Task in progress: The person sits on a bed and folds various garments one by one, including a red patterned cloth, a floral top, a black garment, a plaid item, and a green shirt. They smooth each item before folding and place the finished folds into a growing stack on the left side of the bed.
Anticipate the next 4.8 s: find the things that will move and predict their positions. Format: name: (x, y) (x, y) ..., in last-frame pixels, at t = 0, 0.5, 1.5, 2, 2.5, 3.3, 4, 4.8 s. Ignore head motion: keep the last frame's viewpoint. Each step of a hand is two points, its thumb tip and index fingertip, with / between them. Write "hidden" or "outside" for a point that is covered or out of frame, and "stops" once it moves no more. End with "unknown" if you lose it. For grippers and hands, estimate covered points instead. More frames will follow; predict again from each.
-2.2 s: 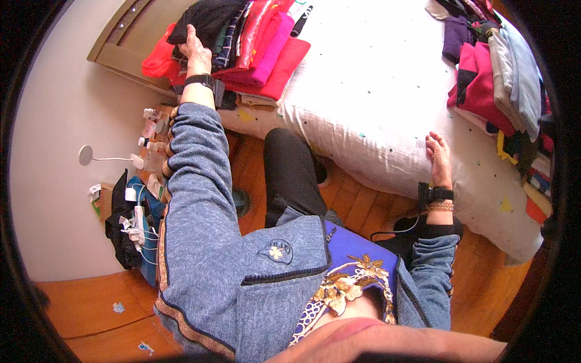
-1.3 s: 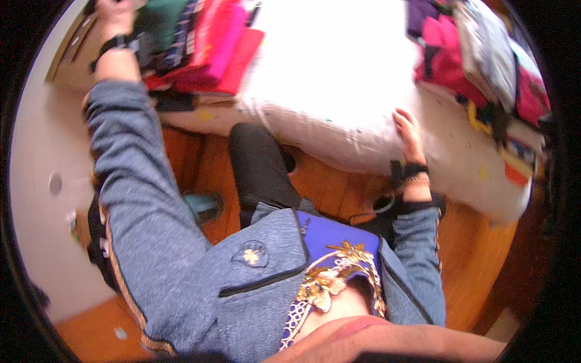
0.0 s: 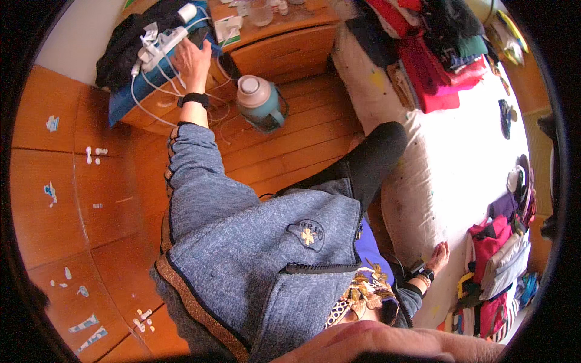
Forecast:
right hand: (444, 245)/(446, 241) (452, 255)/(454, 251) (453, 264)/(455, 260) (453, 264)/(455, 259) (454, 264)/(456, 260) (453, 265)/(455, 261) (456, 264)/(458, 259) (459, 261)/(460, 257)

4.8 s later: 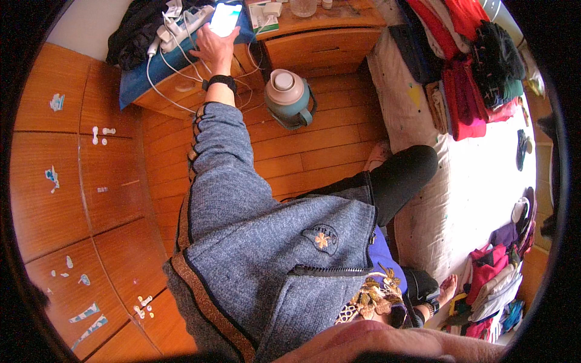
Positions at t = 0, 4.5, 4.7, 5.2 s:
right hand: (454, 278)/(456, 274) (428, 289)/(431, 286) (430, 288)/(432, 286) (467, 294)/(469, 303)

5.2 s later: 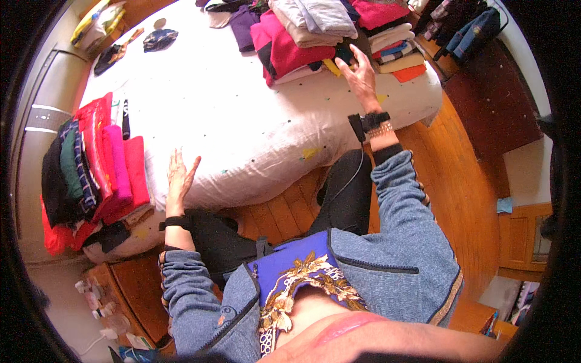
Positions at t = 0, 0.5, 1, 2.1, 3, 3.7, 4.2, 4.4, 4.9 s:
light blue shirt: (320, 15) (320, 15) (320, 15) (315, 16) (311, 15) (311, 15) (316, 13) (319, 6) (216, 116)
left hand: (200, 159)/(181, 147) (211, 154)/(187, 145) (209, 164)/(187, 152) (209, 169)/(190, 157) stops
right hand: (337, 60)/(352, 46) (300, 39)/(316, 21) (305, 47)/(315, 27) (320, 26)/(323, 13) (307, 42)/(296, 27) (316, 43)/(314, 34) (318, 33)/(322, 15) (328, 12)/(333, 8) (254, 136)/(250, 118)

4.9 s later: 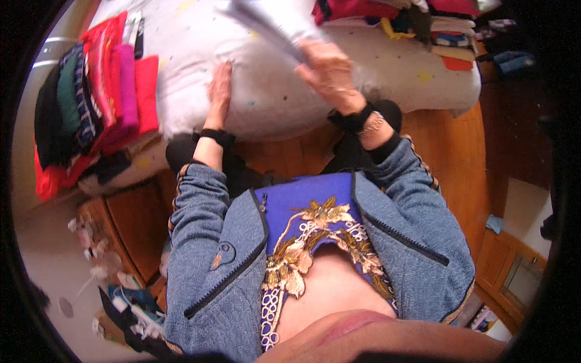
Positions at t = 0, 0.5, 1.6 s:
light blue shirt: (268, 30) (249, 45) (267, 47)
left hand: (231, 67)/(223, 62) (253, 60)/(244, 56) (258, 70)/(214, 60)
right hand: (303, 61)/(305, 43) (266, 48)/(267, 47) (284, 67)/(286, 38)

